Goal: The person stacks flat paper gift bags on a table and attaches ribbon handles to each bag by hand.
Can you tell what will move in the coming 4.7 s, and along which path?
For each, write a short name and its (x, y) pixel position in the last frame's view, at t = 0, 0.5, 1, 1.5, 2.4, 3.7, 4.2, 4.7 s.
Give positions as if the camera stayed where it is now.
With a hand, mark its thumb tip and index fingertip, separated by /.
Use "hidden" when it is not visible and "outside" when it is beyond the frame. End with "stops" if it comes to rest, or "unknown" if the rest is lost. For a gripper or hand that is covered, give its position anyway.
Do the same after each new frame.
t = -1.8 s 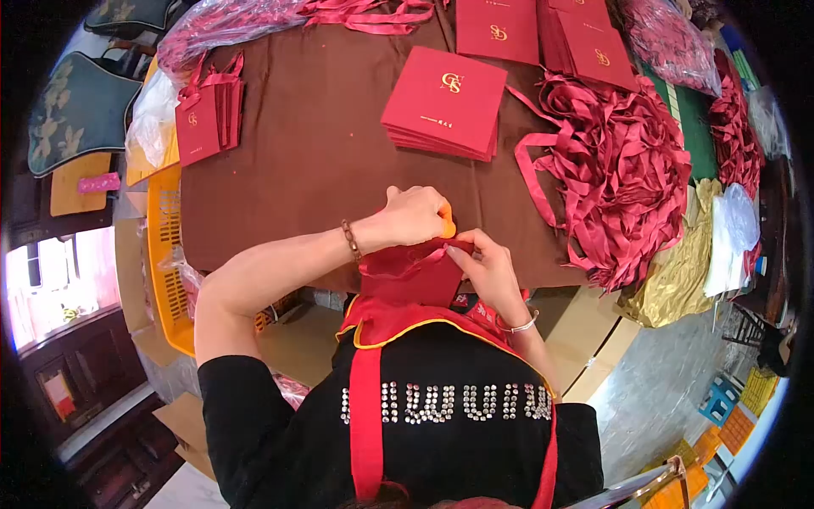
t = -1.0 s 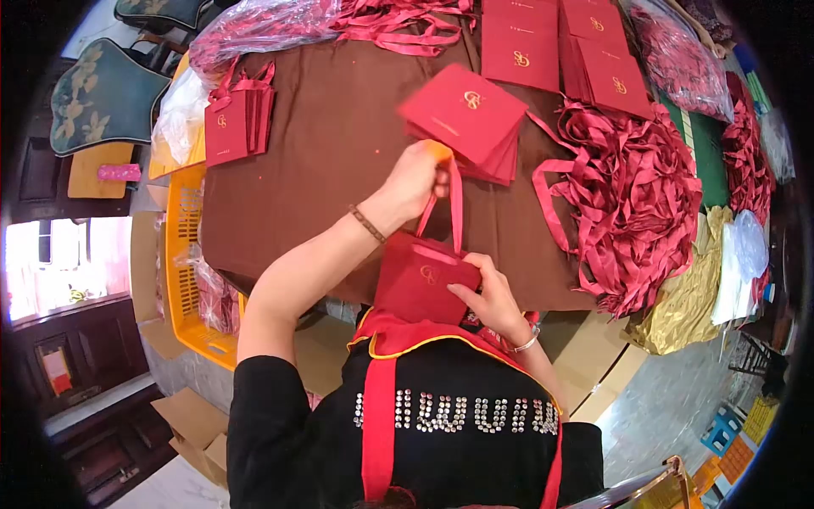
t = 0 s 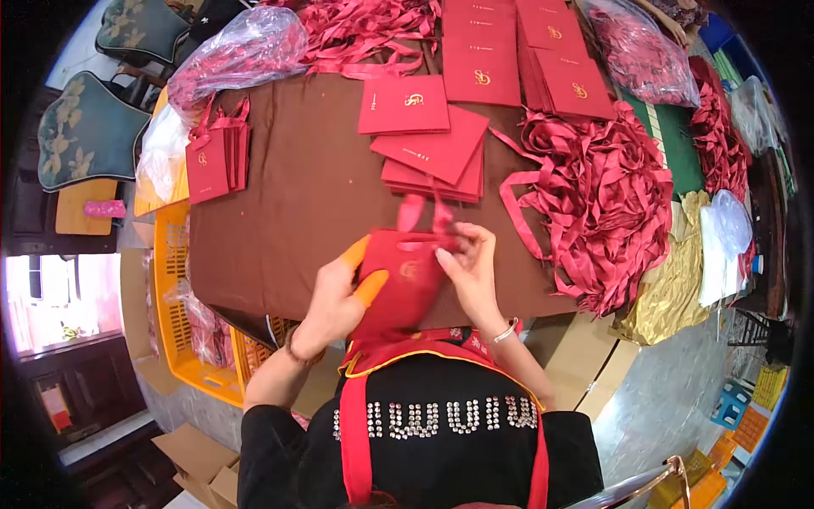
red paper gift bag with gold logo: (402, 280) (436, 266) (455, 276) (450, 278) (419, 271) (413, 292) stops
red satin ribbon: (510, 204) (510, 204) (517, 215) (467, 255) (314, 289) (345, 277) stops
red satin ribbon: (426, 211) (443, 211) (450, 212) (459, 214) (442, 206) (425, 220) stops
left hand: (385, 278)/(381, 234) (446, 303)/(448, 277) (522, 188)/(537, 161) (443, 300)/(467, 248) (276, 250)/(282, 240) (400, 265)/(394, 265) stops
right hand: (441, 255)/(459, 230) (467, 265)/(487, 229) (468, 297)/(471, 290) (511, 241)/(493, 212) (442, 241)/(443, 226) (424, 259)/(421, 251) stops

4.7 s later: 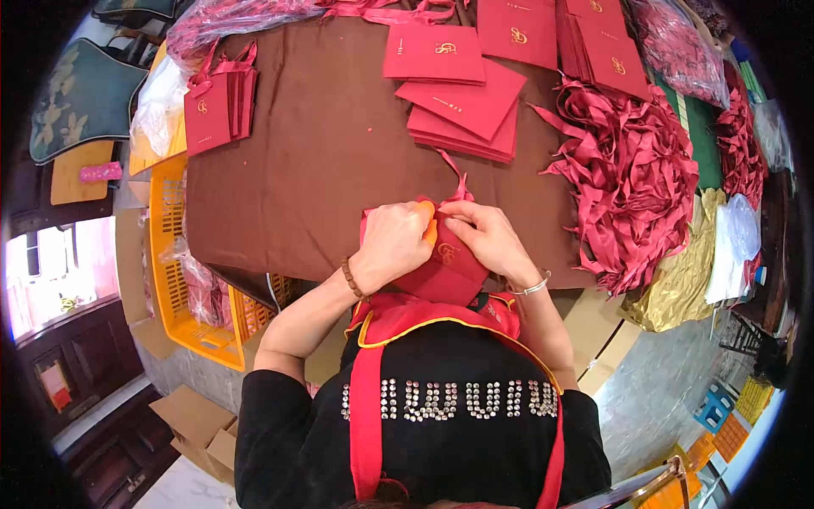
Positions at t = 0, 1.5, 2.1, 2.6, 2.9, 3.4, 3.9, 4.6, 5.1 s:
red paper gift bag with gold logo: (440, 258) (433, 274) (420, 277) (430, 262) (429, 256) (457, 265) stops
red satin ribbon: (364, 232) (391, 254) (368, 247) (372, 254) (380, 235) (429, 253) (439, 275) (489, 254) (424, 267)
red satin ribbon: (457, 178) (459, 193) (452, 205) (441, 196) (446, 189) stops
left hand: (429, 227)/(420, 225) (420, 214)/(419, 206) (421, 236)/(432, 234) (397, 165)/(402, 148) (380, 242)/(391, 200) (402, 222)/(415, 194) (401, 257)/(411, 230) (451, 256)/(463, 216) (438, 301)/(455, 263)
right hand: (450, 223)/(445, 211) (440, 243)/(445, 230) (436, 254)/(438, 244) (441, 234)/(446, 222) (458, 232)/(459, 215) (422, 301)/(409, 256) (500, 281)/(490, 276) (523, 282)/(527, 273) (468, 287)/(458, 268)

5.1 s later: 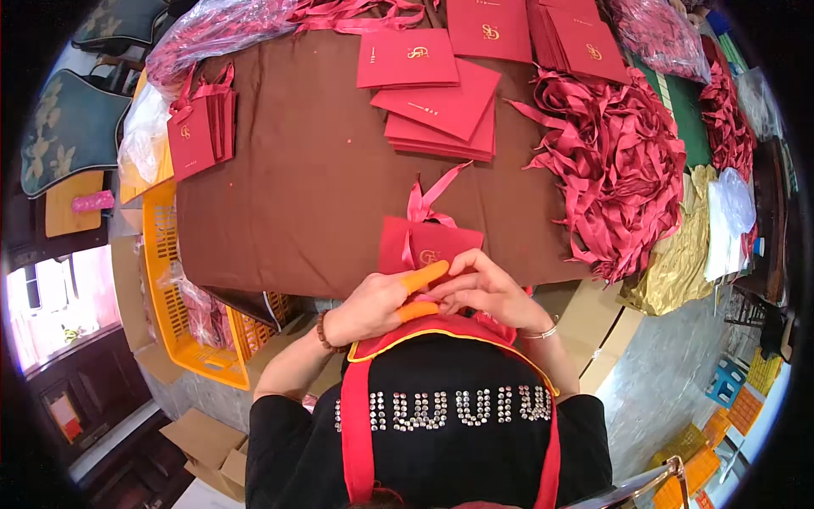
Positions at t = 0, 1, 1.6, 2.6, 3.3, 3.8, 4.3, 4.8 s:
red paper gift bag with gold logo: (430, 257) (437, 270) (442, 273) stops
red satin ribbon: (412, 274) (417, 285) (430, 275) (435, 280) (431, 280) (428, 280) (430, 282) hidden
red satin ribbon: (427, 200) (437, 203) (444, 203) (449, 206) (455, 203) (464, 201) stops
left hand: (429, 306)/(442, 267) (416, 257)/(421, 245) (436, 255)/(436, 247) (437, 257)/(441, 250) (447, 253)/(449, 248) (430, 238)/(430, 233) (431, 241)/(431, 234) (445, 248)/(448, 238)
right hand: (457, 290)/(446, 272) (470, 250)/(464, 250) (470, 254)/(462, 252) (468, 262)/(462, 252) (469, 259)/(462, 245) (476, 251)/(468, 248) (462, 249)/(456, 243) (475, 249)/(461, 246)

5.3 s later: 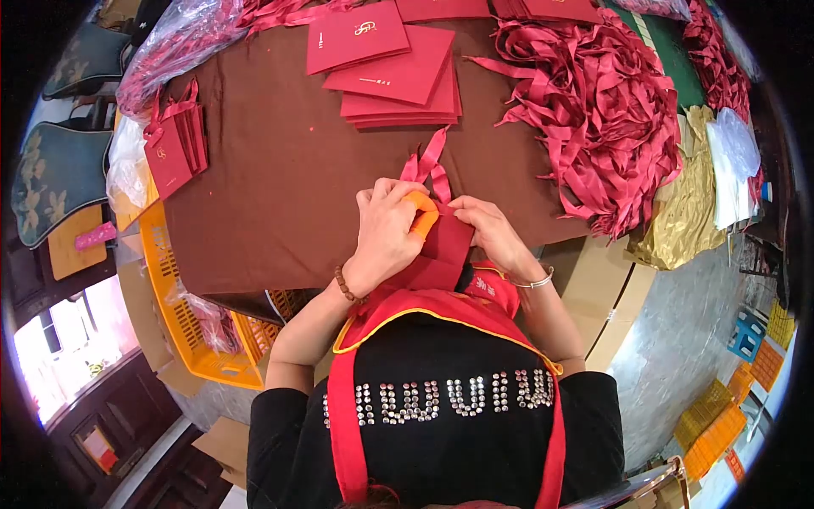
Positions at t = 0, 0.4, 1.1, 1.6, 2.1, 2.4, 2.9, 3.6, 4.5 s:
left hand: (427, 216)/(426, 209) (431, 219)/(432, 211) (415, 216)/(415, 208) (420, 223)/(422, 212) (420, 224)/(422, 215) (427, 222)/(431, 212) (430, 223)/(434, 217) (442, 232)/(445, 222) (436, 238)/(439, 226)
right hand: (457, 213)/(443, 213) (457, 217)/(444, 214) (453, 224)/(447, 222) (455, 228)/(445, 220) (454, 232)/(450, 224) (454, 231)/(447, 224) (454, 231)/(447, 224) (461, 233)/(465, 224) (463, 237)/(464, 223)

